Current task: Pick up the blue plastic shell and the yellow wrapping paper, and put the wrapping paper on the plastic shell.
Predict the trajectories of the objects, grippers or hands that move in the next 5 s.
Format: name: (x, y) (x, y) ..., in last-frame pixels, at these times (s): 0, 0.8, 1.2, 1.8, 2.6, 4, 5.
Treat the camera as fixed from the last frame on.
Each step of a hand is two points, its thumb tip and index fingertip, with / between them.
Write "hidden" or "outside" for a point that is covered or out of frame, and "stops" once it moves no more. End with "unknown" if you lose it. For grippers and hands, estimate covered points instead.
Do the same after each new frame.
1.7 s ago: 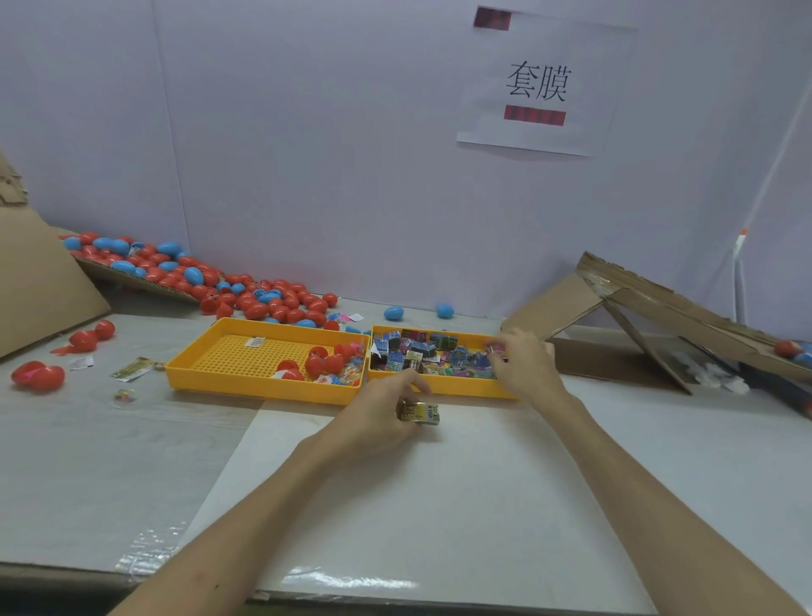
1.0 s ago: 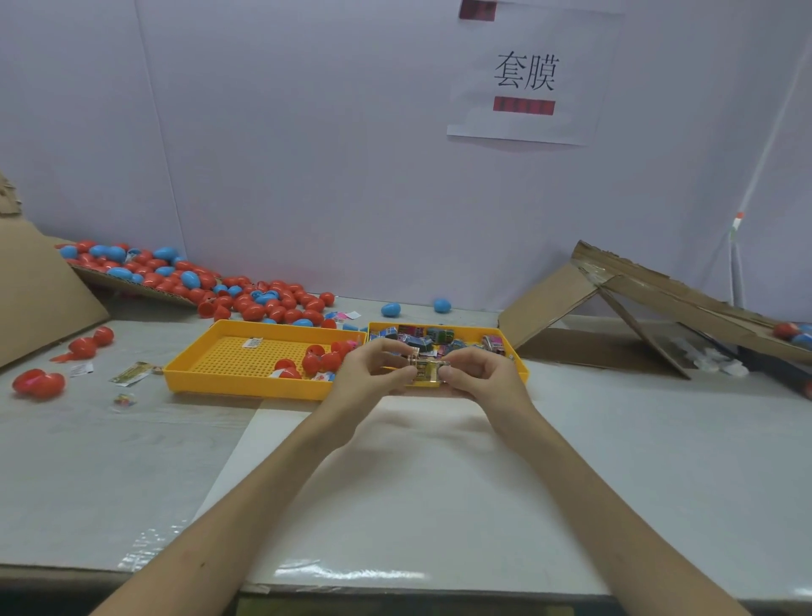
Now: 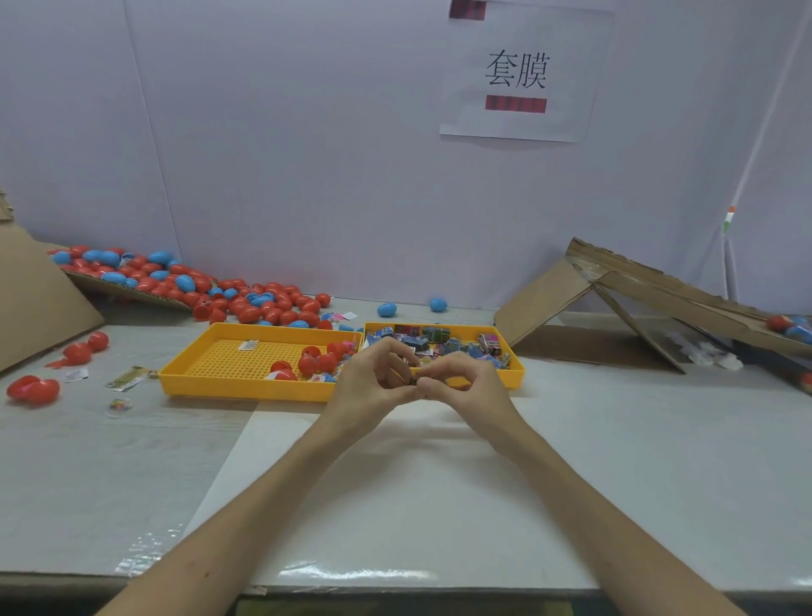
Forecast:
yellow wrapping sleeve: (416, 377) (437, 400) (433, 407) (432, 404) (425, 396) (426, 380) (448, 376)
left hand: (429, 389)/(415, 364) (428, 389)/(427, 363) (428, 397)/(421, 374) (423, 393)/(420, 374) (416, 386)/(414, 368) (417, 388)/(423, 369) (402, 370)/(405, 369)
right hand: (418, 381)/(418, 374) (419, 381)/(426, 385) (416, 399)/(414, 382) (424, 407)/(408, 382) (420, 391)/(419, 385) (441, 374)/(441, 373) (463, 366)/(459, 358)

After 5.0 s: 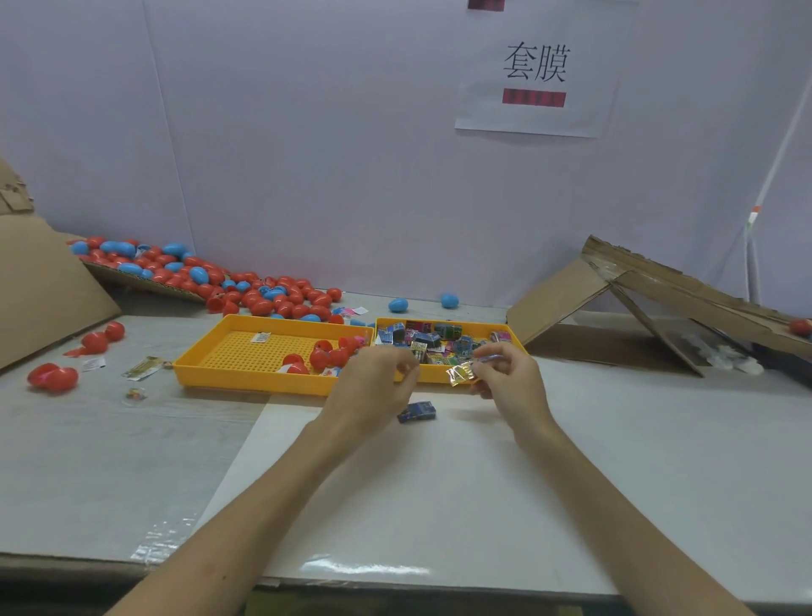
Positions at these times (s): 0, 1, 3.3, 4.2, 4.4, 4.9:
yellow wrapping sleeve: (462, 373) (465, 385) hidden (466, 375) (466, 361) (439, 369)
left hand: (416, 367)/(418, 365) (362, 307)/(354, 284) unknown
right hand: (476, 364)/(473, 356) (474, 390)/(470, 377) unknown

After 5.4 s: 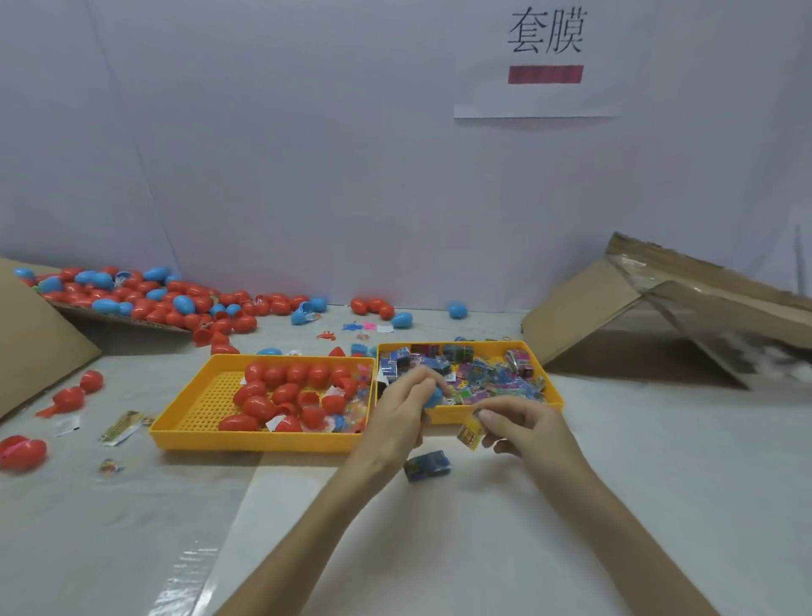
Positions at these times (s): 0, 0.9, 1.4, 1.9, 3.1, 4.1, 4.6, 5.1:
yellow wrapping sleeve: (472, 432) (460, 418) (464, 398) (477, 404) (467, 413) (466, 413) (460, 422) (463, 415)
blue plastic egg shell: (431, 395) (423, 421) (424, 419) (447, 407) (443, 414) (447, 420) (446, 423) (452, 417)
left hand: (430, 382)/(447, 400) (454, 408)/(458, 420) (431, 381)/(453, 404) (456, 406)/(452, 385) (463, 421)/(454, 388) (469, 433)/(463, 404) (469, 433)/(465, 406) (456, 409)/(463, 394)
right hand: (479, 415)/(471, 410) (464, 409)/(472, 401) (470, 407)/(469, 410) (483, 405)/(479, 405) (472, 413)/(463, 420) (474, 406)/(468, 414) (462, 424)/(464, 418) (469, 411)/(471, 410)

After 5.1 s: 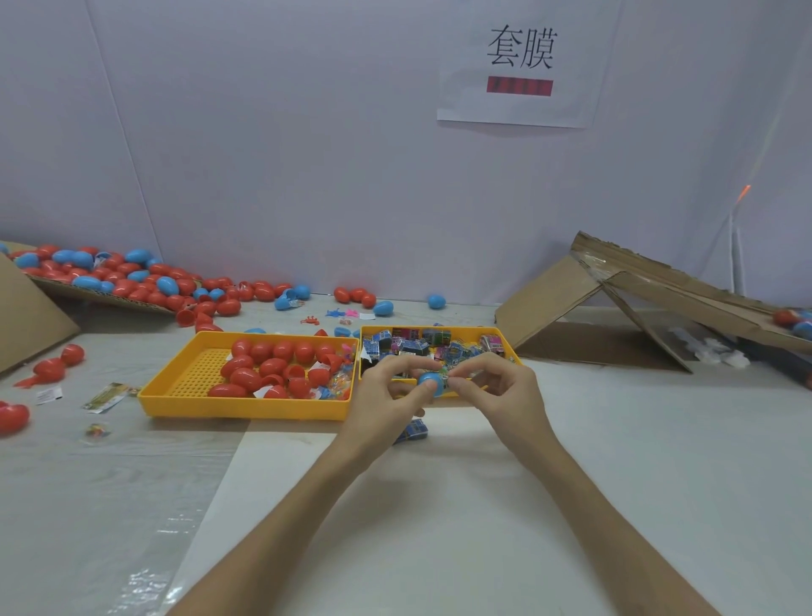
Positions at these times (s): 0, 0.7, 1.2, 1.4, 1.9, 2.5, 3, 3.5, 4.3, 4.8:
left hand: (436, 376)/(442, 363) (441, 381)/(447, 365) (435, 375)/(439, 364) (437, 378)/(439, 365) (437, 372)/(438, 373) (434, 387)/(439, 360) (439, 393)/(441, 357) (446, 410)/(445, 360) (450, 411)/(445, 353) (436, 386)/(446, 359)
right hand: (447, 378)/(449, 376) (442, 384)/(445, 379) (444, 380)/(444, 361) (444, 384)/(442, 360) (437, 389)/(446, 354) (447, 376)/(439, 368) (454, 367)/(441, 360) (456, 373)/(445, 375) (450, 375)/(444, 382) (453, 376)/(453, 378)

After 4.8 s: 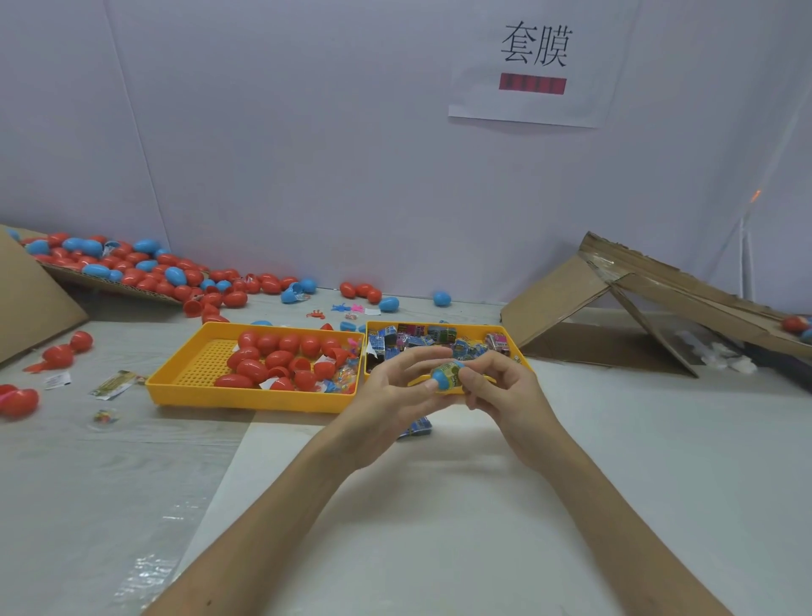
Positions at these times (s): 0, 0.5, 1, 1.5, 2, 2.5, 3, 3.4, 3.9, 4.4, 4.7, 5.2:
left hand: (442, 382)/(452, 356) (441, 369)/(451, 357) (435, 363)/(444, 366) (436, 364)/(451, 353) (433, 365)/(445, 357) (432, 362)/(448, 376) (436, 368)/(452, 359) (442, 369)/(455, 360) (442, 367)/(450, 357) (444, 375)/(437, 355) (445, 376)/(438, 358) (452, 379)/(455, 363)
right hand: (460, 373)/(460, 375) (458, 371)/(454, 369) (454, 379)/(454, 360) (459, 377)/(455, 365) (462, 370)/(452, 358) (456, 373)/(449, 357) (456, 377)/(448, 358) (460, 368)/(451, 354) (461, 365)/(451, 349) (457, 374)/(459, 370) (456, 378)/(457, 379) (462, 380)/(458, 387)

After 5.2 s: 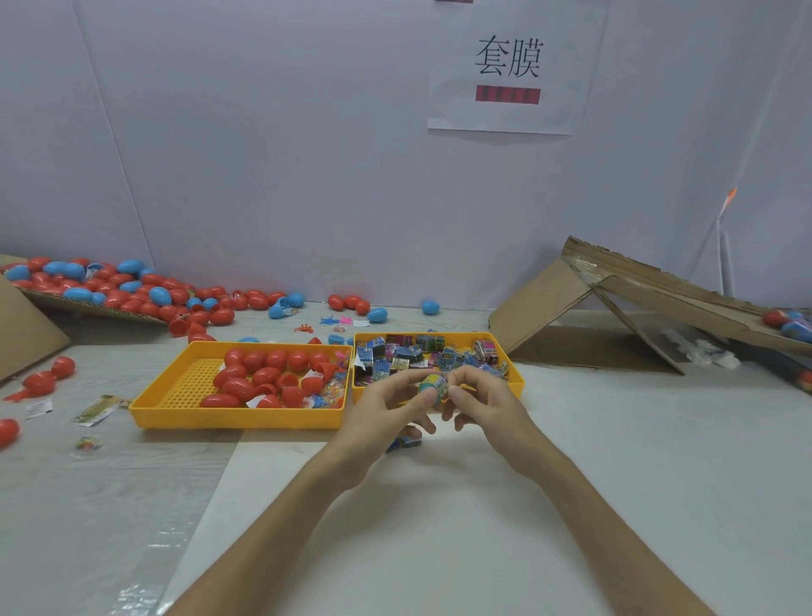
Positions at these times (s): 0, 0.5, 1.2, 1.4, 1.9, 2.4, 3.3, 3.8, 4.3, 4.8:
yellow wrapping sleeve: (434, 387) (435, 394) (432, 398) (438, 396) (426, 388) (426, 400) (439, 392) (439, 386) (445, 376) (604, 249)
blue plastic egg shell: (434, 389) (435, 394) (432, 394) (438, 393) (427, 386) (426, 400) (436, 393) (435, 386) (442, 376) (603, 249)
left hand: (438, 389)/(442, 372) (436, 394)/(446, 375) (447, 413)/(439, 376) (436, 387)/(442, 371) (434, 395)/(430, 373) (442, 407)/(435, 384) (437, 398)/(434, 378) (432, 390)/(432, 374) (411, 367)/(415, 365) (387, 363)/(402, 372)
right hand: (449, 389)/(445, 396) (448, 389)/(445, 400) (438, 383)/(434, 377) (448, 381)/(439, 373) (437, 380)/(433, 369) (434, 395)/(434, 388) (445, 380)/(444, 379) (445, 375)/(441, 370) (447, 377)/(450, 366) (552, 266)/(534, 273)

